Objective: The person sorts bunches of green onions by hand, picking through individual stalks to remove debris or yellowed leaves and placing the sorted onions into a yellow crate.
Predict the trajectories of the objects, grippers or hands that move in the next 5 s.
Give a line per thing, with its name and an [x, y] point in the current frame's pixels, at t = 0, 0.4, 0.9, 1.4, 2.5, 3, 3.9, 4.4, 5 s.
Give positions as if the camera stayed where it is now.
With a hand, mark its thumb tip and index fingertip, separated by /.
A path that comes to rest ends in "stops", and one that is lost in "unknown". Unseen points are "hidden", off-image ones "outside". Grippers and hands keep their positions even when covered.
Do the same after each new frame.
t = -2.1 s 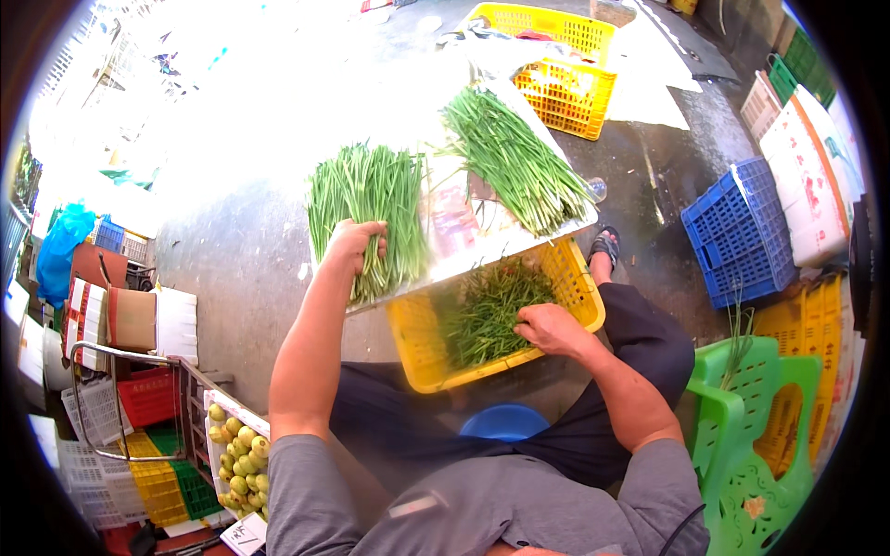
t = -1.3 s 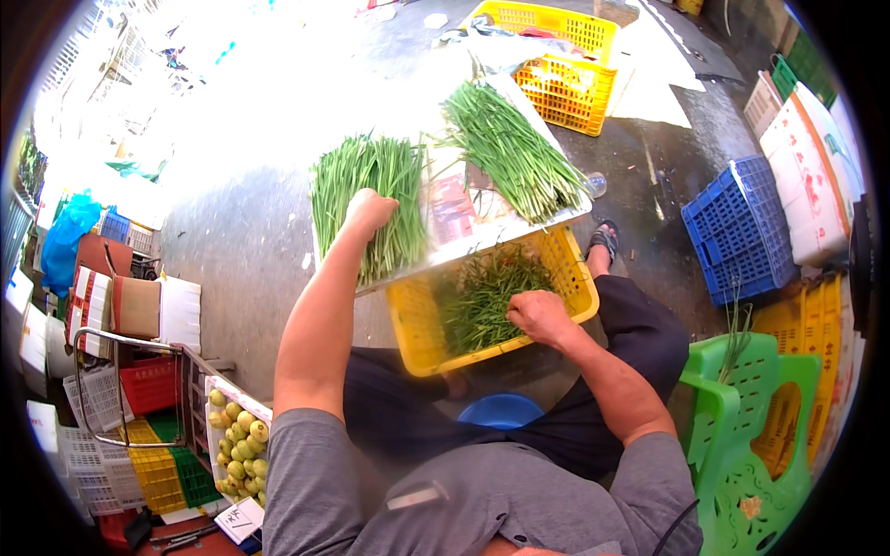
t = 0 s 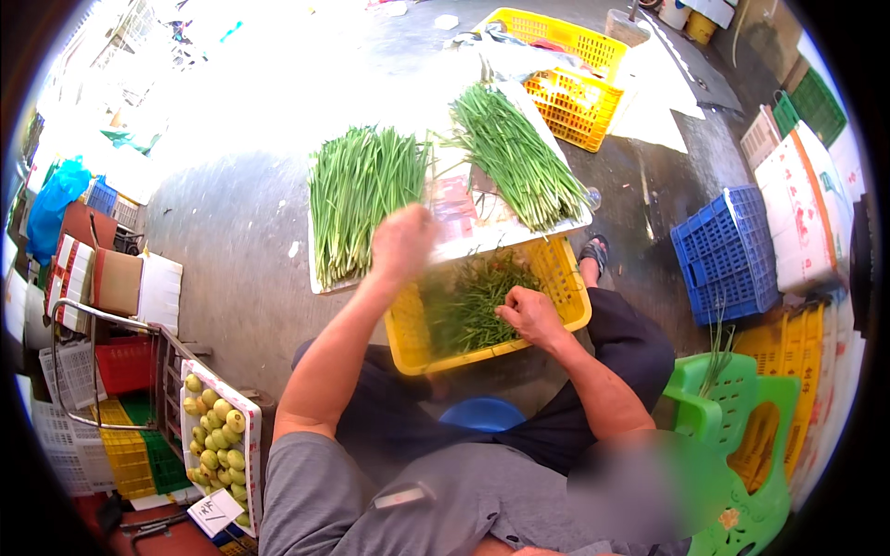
left hand: [437, 226]/[424, 226] [483, 324]/[472, 313] [423, 288]/[421, 289] [411, 281]/[409, 273] [393, 274]/[372, 251] [386, 271]/[377, 257] stops
right hand: [503, 310]/[509, 309] [508, 306]/[510, 301] [446, 262]/[448, 260] [403, 224]/[409, 220] [391, 212]/[395, 213] [438, 247]/[436, 251] [402, 210]/[398, 210] [405, 216]/[399, 216] [397, 220]/[400, 218]

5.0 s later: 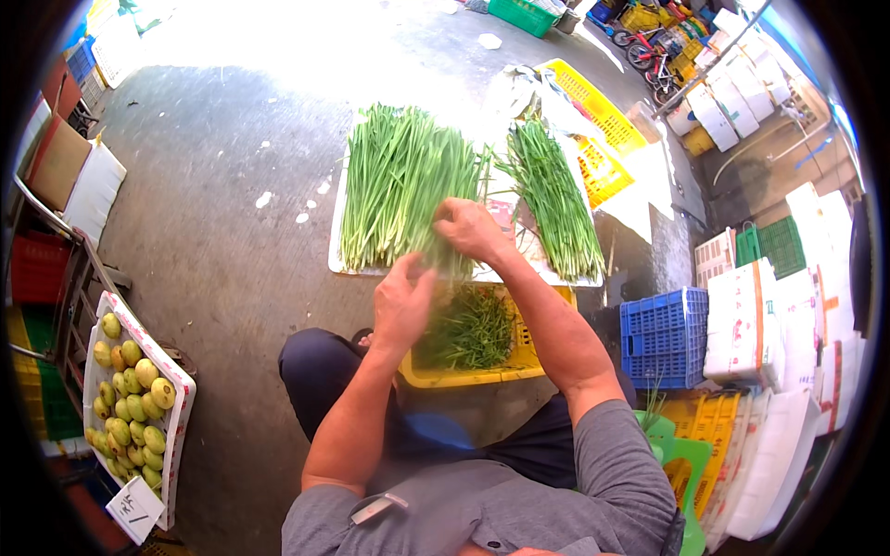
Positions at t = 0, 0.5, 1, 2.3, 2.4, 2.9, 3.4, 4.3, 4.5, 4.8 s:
left hand: [429, 272]/[417, 256] [433, 272]/[419, 254] [437, 276]/[425, 259] [435, 267]/[434, 271] [435, 267]/[434, 271] [434, 265]/[437, 271] [447, 278]/[441, 299] [510, 353]/[517, 339] [502, 350]/[504, 344] [493, 338]/[492, 340]
right hand: [444, 222]/[441, 221] [456, 228]/[456, 228] [461, 226]/[457, 224] [460, 229]/[452, 226] [462, 229]/[453, 226] [451, 234]/[453, 233] [511, 306]/[506, 300] [511, 347]/[504, 335] [505, 348]/[500, 336] [501, 349]/[494, 339]

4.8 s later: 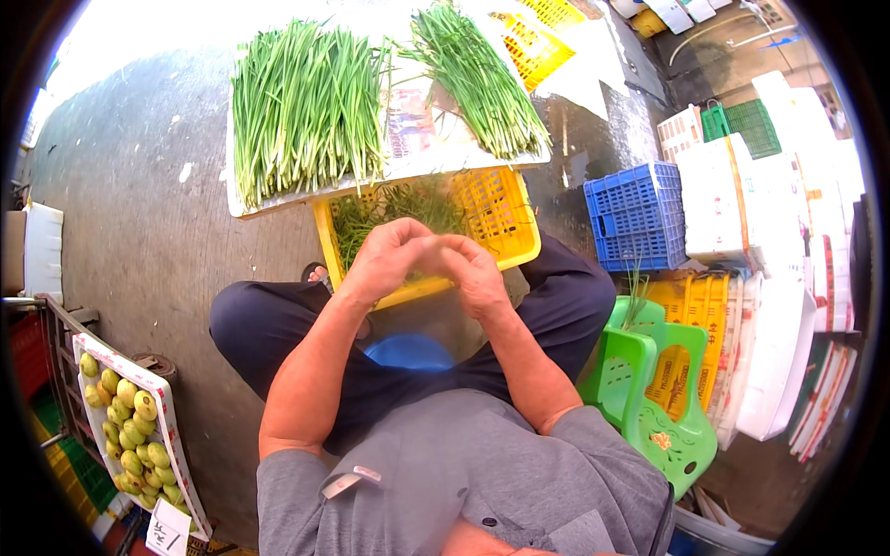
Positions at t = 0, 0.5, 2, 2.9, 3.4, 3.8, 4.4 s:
small bunch of green onion stalks: hidden hidden hidden [478, 120] [411, 169] [414, 178] [411, 184]
left hand: [429, 241]/[429, 244] [413, 239]/[399, 230] [420, 254]/[406, 224] [420, 233]/[412, 220] [412, 217]/[418, 215] [422, 224]/[421, 227] [419, 230]/[415, 227]
right hand: [443, 253]/[434, 242] [470, 245]/[471, 246] [496, 126]/[494, 138] [506, 188]/[504, 187] [431, 254]/[426, 252] [434, 251]/[430, 253] [437, 250]/[438, 250]

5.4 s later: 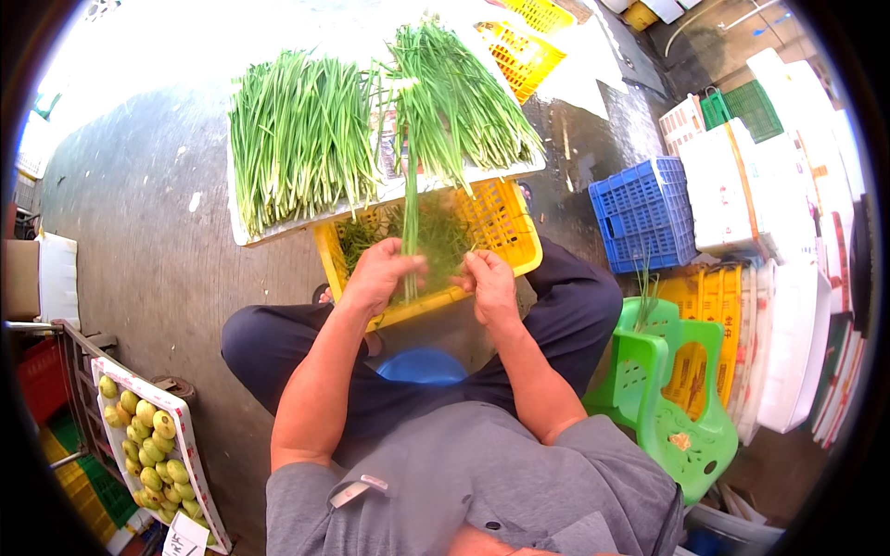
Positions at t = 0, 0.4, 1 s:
right hand: [466, 258]/[461, 254] [441, 251]/[438, 249] [438, 240]/[437, 247]

